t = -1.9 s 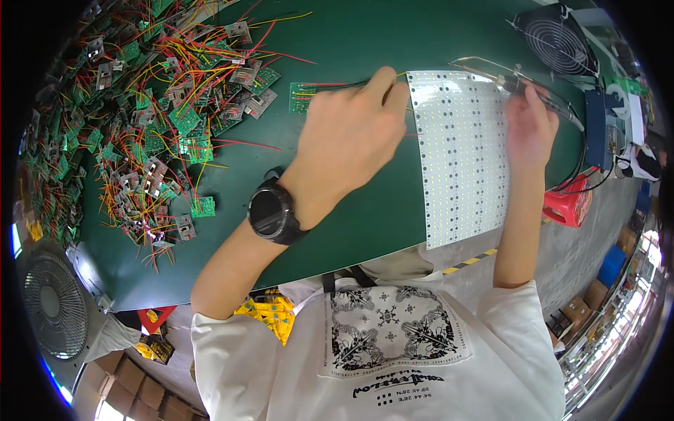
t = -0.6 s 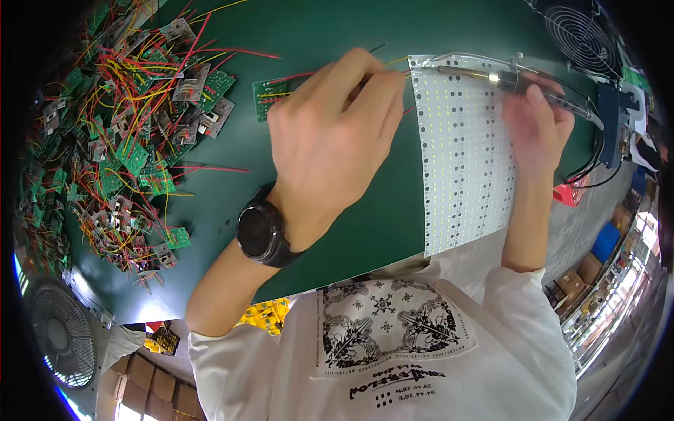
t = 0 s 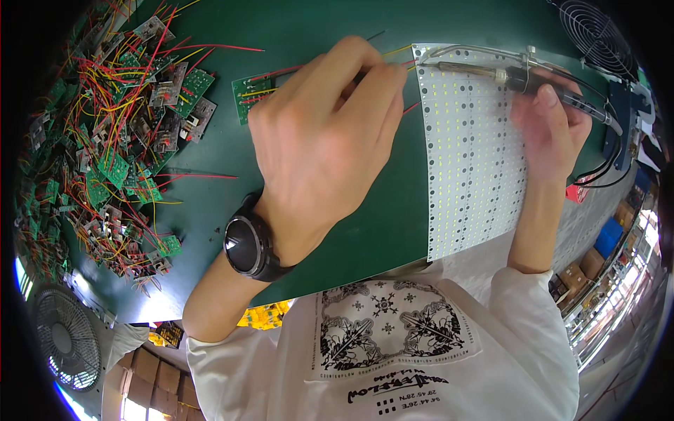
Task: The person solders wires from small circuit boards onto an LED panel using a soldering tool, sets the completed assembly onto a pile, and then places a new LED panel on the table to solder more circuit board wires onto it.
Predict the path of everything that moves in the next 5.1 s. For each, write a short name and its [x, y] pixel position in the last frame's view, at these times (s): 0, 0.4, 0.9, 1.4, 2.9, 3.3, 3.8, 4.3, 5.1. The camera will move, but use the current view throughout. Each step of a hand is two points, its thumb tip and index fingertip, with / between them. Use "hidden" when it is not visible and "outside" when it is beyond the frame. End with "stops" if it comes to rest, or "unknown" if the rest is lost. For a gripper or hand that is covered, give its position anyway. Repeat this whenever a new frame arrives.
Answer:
small green circuit board with wires: [168, 245] [168, 245] [168, 245] [168, 245] [168, 245] [168, 245] [168, 245] [168, 245] [182, 268]
left hand: [382, 81]/[391, 73] [385, 84]/[392, 78] [389, 84]/[393, 76] [397, 117]/[385, 101] [380, 111]/[390, 92] [375, 110]/[397, 81] [383, 112]/[401, 82] [386, 106]/[383, 81] [182, 255]/[163, 246]
right hand: [546, 90]/[536, 65] [544, 90]/[537, 64] [552, 87]/[539, 62] [544, 80]/[535, 60] [538, 96]/[529, 72] [537, 95]/[530, 72] [551, 93]/[543, 69] [541, 75]/[532, 58] [535, 70]/[527, 54]

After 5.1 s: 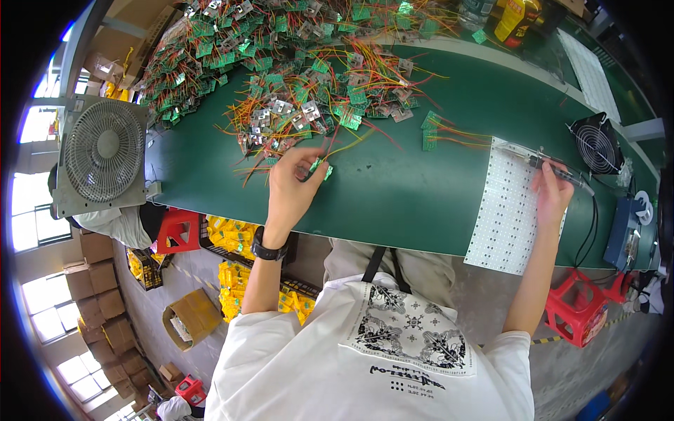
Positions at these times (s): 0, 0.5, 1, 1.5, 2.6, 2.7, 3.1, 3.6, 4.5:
small green circuit board with wires: [322, 169] [351, 181] [357, 202] [367, 185] hidden hidden hidden hidden hidden
left hand: [327, 165]/[319, 152] [342, 173]/[340, 167] [357, 194]/[361, 177] [362, 176]/[363, 170] [473, 156]/[473, 150] [478, 157]/[480, 151] [472, 158]/[474, 155] stops
right hand: [546, 164]/[545, 157] [546, 164]/[544, 157] [548, 164]/[546, 157] [547, 165]/[546, 157] [546, 168]/[547, 160] [545, 168]/[546, 160] [542, 177]/[544, 167] [545, 175]/[545, 166] [551, 174]/[550, 165]

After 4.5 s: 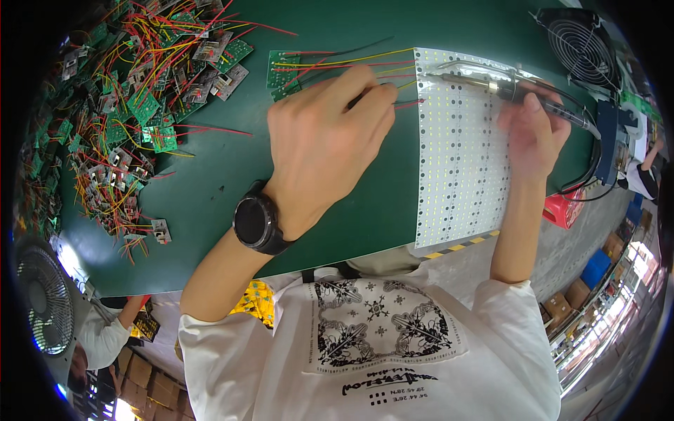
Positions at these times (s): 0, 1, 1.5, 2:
soldering iron with solder feed tube: [513, 89] [504, 87] [503, 99] [500, 101]
left hand: [379, 101]/[384, 94] [395, 104]/[401, 93] [379, 99]/[389, 88] [378, 97]/[388, 87]
right hand: [529, 96]/[521, 79] [523, 90]/[518, 78] [522, 105]/[516, 85] [518, 105]/[515, 90]

